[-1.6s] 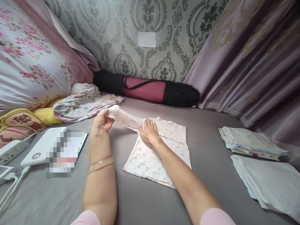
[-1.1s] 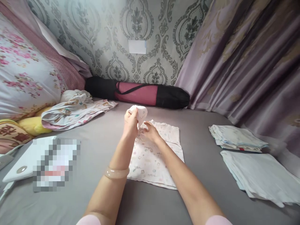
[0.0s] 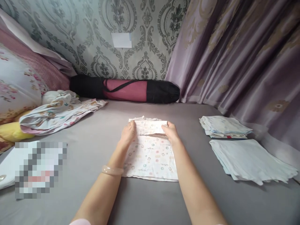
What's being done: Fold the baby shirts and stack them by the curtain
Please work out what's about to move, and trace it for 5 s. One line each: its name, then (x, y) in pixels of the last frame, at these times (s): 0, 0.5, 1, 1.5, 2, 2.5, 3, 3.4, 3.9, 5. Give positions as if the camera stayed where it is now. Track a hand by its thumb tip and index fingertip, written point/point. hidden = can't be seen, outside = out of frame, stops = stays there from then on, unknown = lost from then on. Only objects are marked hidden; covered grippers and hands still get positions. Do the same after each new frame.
left hand: (132, 130)/(135, 121) (132, 132)/(135, 122) (129, 129)/(132, 123) (144, 127)/(145, 121) (142, 127)/(139, 122) (139, 126)/(133, 121) (138, 124)/(134, 119) (146, 129)/(142, 123) (145, 127)/(139, 121) (122, 114)/(126, 120)
right hand: (162, 127)/(160, 122) (168, 129)/(164, 125) (170, 128)/(166, 124) (146, 130)/(145, 122) (147, 131)/(148, 124) (158, 128)/(162, 123) (162, 126)/(168, 120) (151, 131)/(153, 124) (158, 128)/(163, 122) (136, 130)/(139, 123)

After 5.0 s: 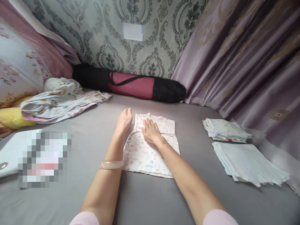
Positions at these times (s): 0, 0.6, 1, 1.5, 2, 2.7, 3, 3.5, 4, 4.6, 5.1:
pale pink patterned baby shirt: (152, 145) (152, 145) (152, 145) (152, 145) (152, 145) (152, 145) (152, 145) (155, 146) (157, 133) (156, 128) (155, 127)
left hand: (130, 108)/(132, 115) (129, 110)/(132, 115) (140, 117)/(141, 115) (142, 122)/(145, 123) (147, 126)/(143, 120) (137, 131)/(131, 125) (128, 151)/(123, 142) (127, 170)/(127, 159) (133, 129)/(132, 129) (137, 114)/(139, 116) (137, 114)/(136, 118)
right hand: (142, 127)/(145, 120) (131, 122)/(134, 116) (143, 120)/(146, 115) (145, 119)/(148, 114) (155, 123)/(161, 118) (182, 156)/(180, 154) (179, 167)/(178, 160) (189, 178)/(178, 169) (186, 139)/(182, 138) (178, 122)/(176, 123) (175, 122)/(174, 126)

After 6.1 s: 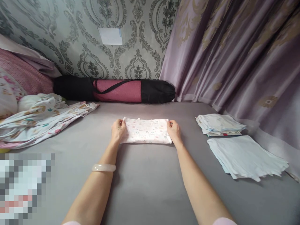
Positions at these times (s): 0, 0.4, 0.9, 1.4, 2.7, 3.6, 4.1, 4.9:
left hand: (124, 121)/(125, 123) (122, 121)/(122, 122) (142, 129)/(143, 125) (141, 129)/(134, 123) (128, 127)/(129, 121) (116, 123)/(119, 120) stops
right hand: (168, 122)/(167, 124) (170, 123)/(170, 122) (144, 132)/(143, 125) (149, 131)/(151, 123) (156, 129)/(159, 122) (137, 128)/(141, 121) (131, 128)/(135, 122) (121, 129)/(126, 121)

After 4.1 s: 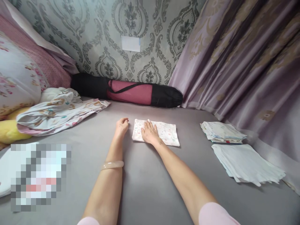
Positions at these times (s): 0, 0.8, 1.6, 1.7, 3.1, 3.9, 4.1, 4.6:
pale pink patterned baby shirt: (156, 133) (156, 133) (156, 133) (156, 133) (156, 134) (159, 123) (157, 139) (153, 143)
left hand: (127, 121)/(129, 119) (126, 121)/(128, 120) (140, 124)/(142, 121) (141, 125)/(143, 122) (141, 125)/(141, 122) (143, 121)/(141, 121) (139, 137)/(140, 137) (141, 129)/(138, 131)
right hand: (142, 128)/(145, 122) (133, 128)/(137, 120) (149, 128)/(152, 122) (149, 129)/(152, 123) (172, 128)/(170, 126) (183, 126)/(179, 125) (181, 146)/(175, 144) (161, 132)/(163, 125)

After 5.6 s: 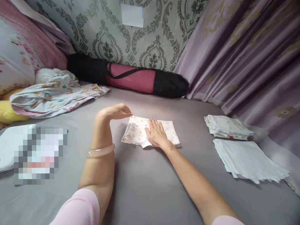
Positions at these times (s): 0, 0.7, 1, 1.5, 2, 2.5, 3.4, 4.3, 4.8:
left hand: (133, 116)/(131, 118) (131, 116)/(129, 119) (131, 116)/(128, 119) (139, 113)/(142, 112) (145, 127)/(146, 122) (143, 126)/(138, 119) (132, 126)/(127, 124) (130, 128)/(130, 129) (133, 129)/(132, 132)
right hand: (146, 128)/(150, 120) (135, 127)/(140, 119) (129, 126)/(133, 117) (137, 125)/(138, 115) (148, 129)/(148, 121) (160, 128)/(162, 121) (176, 135)/(175, 133) (174, 133)/(173, 135) (173, 133)/(172, 133)

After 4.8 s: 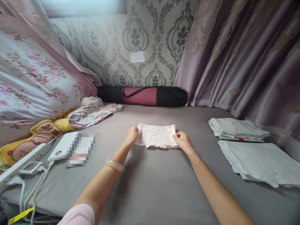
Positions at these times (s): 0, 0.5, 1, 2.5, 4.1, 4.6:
pale pink patterned baby shirt: (157, 136) (165, 137) (223, 153) (248, 161) hidden hidden
white baby garment with colorful print: (92, 115) (92, 115) hidden hidden (95, 114) (100, 112)
left hand: (140, 133)/(140, 136) (156, 124)/(154, 125) unknown
right hand: (175, 136)/(174, 136) (186, 138)/(186, 139) (266, 161)/(262, 151) (246, 146)/(252, 144) unknown

